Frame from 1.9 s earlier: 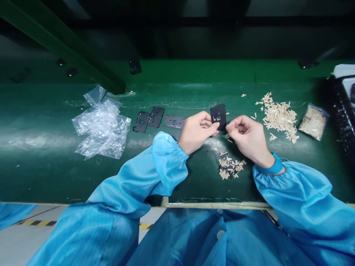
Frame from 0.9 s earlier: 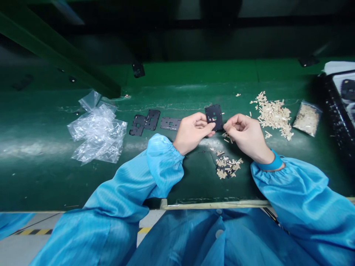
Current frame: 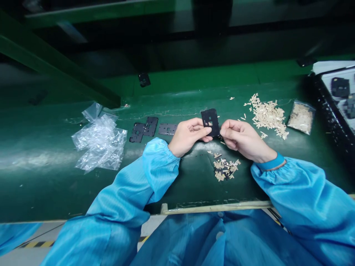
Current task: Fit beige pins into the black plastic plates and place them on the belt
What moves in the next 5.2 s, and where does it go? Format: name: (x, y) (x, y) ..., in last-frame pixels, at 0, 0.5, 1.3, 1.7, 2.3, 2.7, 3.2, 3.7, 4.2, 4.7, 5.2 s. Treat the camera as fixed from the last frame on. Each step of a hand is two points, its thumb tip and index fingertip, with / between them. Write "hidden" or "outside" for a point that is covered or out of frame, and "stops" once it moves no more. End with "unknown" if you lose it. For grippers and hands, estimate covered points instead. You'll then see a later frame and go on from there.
black plastic plate: (210, 122) (211, 122) (210, 120) (210, 120) (208, 119) (211, 121) (209, 119) (209, 122) (271, 71) stops
small black and beige insert: hidden hidden hidden hidden hidden hidden hidden hidden (218, 155) (219, 146) (219, 137)
left hand: (214, 130)/(209, 128) (214, 130)/(210, 129) (214, 129)/(205, 123) (213, 128)/(205, 123) (213, 127)/(206, 123) (215, 128)/(210, 124) (215, 127)/(207, 123) (218, 130)/(209, 127) (210, 120)/(210, 125) (217, 128)/(214, 131) (221, 145)/(215, 136)
right hand: (219, 131)/(224, 136) (220, 128)/(223, 133) (224, 124)/(227, 132) (222, 127)/(226, 135) (218, 130)/(221, 136) (223, 123)/(222, 128) (223, 125)/(221, 126) (217, 127)/(220, 128) (218, 153)/(220, 153) (218, 146)/(221, 147) (219, 137)/(223, 135)

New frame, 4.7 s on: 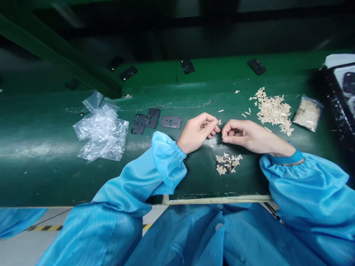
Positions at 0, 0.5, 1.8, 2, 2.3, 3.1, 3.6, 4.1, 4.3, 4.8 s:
small black and beige insert: (222, 140) (222, 131) (224, 124) (226, 123) (223, 129) (219, 125) stops
left hand: (221, 122)/(218, 125) (223, 140)/(218, 130) (222, 135)/(217, 129) (227, 146)/(226, 148) (222, 128)/(217, 125) (218, 127)/(219, 125) (215, 130)/(218, 130) (208, 118)/(209, 125) (215, 126)/(218, 123) (218, 125)/(215, 128)
right hand: (221, 140)/(224, 141) (222, 131)/(226, 130) (225, 125)/(228, 129) (227, 124)/(229, 127) (222, 131)/(225, 134) (218, 128)/(220, 130) (218, 131)/(221, 133) (221, 129)/(224, 129) (221, 130)/(224, 130) (224, 126)/(225, 125)

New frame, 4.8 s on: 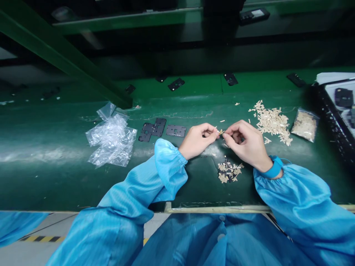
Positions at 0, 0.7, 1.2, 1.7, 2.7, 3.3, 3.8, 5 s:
black plastic plate: (176, 84) (176, 84) (176, 84) (176, 84) (217, 125) (214, 124) stops
small black and beige insert: (221, 133) (235, 127) (222, 147) (225, 134) (232, 122) (227, 123) (223, 133) (224, 135)
left hand: (220, 134)/(217, 136) (219, 133)/(216, 131) (221, 147)/(219, 133) (194, 104)/(195, 101) (214, 131)/(219, 122) (219, 124)/(211, 123) (218, 129)/(213, 124) (217, 130)/(215, 122)
right hand: (225, 135)/(226, 134) (239, 123)/(240, 130) (224, 143)/(226, 150) (226, 134)/(229, 135) (231, 125)/(235, 124) (226, 128)/(230, 125) (228, 133)/(230, 136) (226, 136)/(227, 136)

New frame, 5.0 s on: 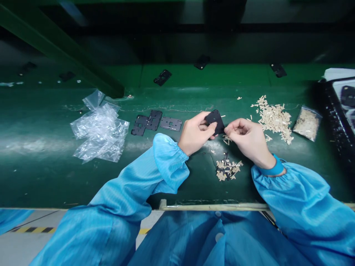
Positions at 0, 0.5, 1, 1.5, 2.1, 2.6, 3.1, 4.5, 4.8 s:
black plastic plate: (215, 122) (214, 122) (215, 122) (215, 123) (217, 124) (220, 124) (224, 124) (226, 122) (227, 123)
left hand: (217, 125)/(216, 117) (217, 125)/(215, 118) (219, 125)/(216, 117) (219, 126)/(217, 118) (221, 127)/(218, 120) (223, 125)/(216, 117) (224, 126)/(216, 118) (221, 123)/(206, 122) (222, 124)/(206, 123)
right hand: (226, 133)/(227, 132) (228, 130)/(230, 132) (225, 131)/(228, 134) (227, 133)/(228, 132) (225, 133)/(229, 134) (225, 132)/(230, 136) (228, 131)/(230, 134) (229, 127)/(235, 133) (237, 120)/(234, 126)

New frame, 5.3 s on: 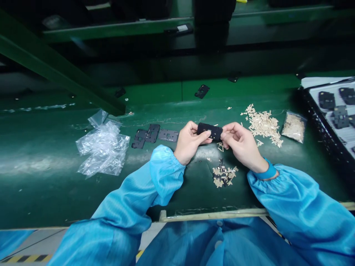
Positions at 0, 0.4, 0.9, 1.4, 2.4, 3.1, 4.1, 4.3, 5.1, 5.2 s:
black plastic plate: (210, 133) (210, 135) (235, 82) stops
black plastic plate: (202, 91) (202, 91) (211, 89) (210, 95) (205, 129) stops
small black and beige insert: hidden hidden hidden hidden (220, 160) (216, 152) (214, 136) stops
left hand: (213, 132)/(199, 133) (217, 137)/(203, 135) (211, 97)/(210, 92) (206, 98)/(206, 97) (208, 134)/(208, 130) (209, 134)/(207, 131) (216, 140)/(209, 133) (215, 141)/(209, 134) (214, 139)/(209, 132) (214, 138)/(208, 131)
right hand: (220, 132)/(223, 133) (219, 132)/(223, 136) (224, 116)/(222, 111) (218, 129)/(220, 131) (222, 157)/(222, 158) (218, 151)/(220, 152) (217, 138)/(216, 139) (217, 140)/(218, 142) (215, 142)/(218, 141) (214, 141)/(217, 141)

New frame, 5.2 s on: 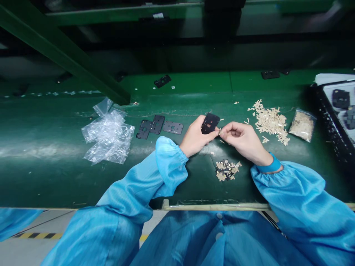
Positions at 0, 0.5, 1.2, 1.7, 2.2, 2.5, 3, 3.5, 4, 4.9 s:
left hand: (219, 133)/(213, 126) (219, 131)/(212, 125) (221, 132)/(213, 126) (211, 127)/(206, 123) (221, 133)/(214, 124) (220, 132)/(213, 126) (218, 133)/(212, 126) (220, 136)/(211, 122) (215, 125)/(210, 119) (215, 126)/(215, 124)
right hand: (219, 135)/(222, 136) (219, 134)/(222, 135) (219, 134)/(223, 135) (224, 132)/(225, 133) (222, 132)/(224, 133) (223, 131)/(225, 131) (229, 129)/(226, 132) (221, 134)/(222, 142) (223, 135)/(226, 137) (223, 138)/(224, 138)

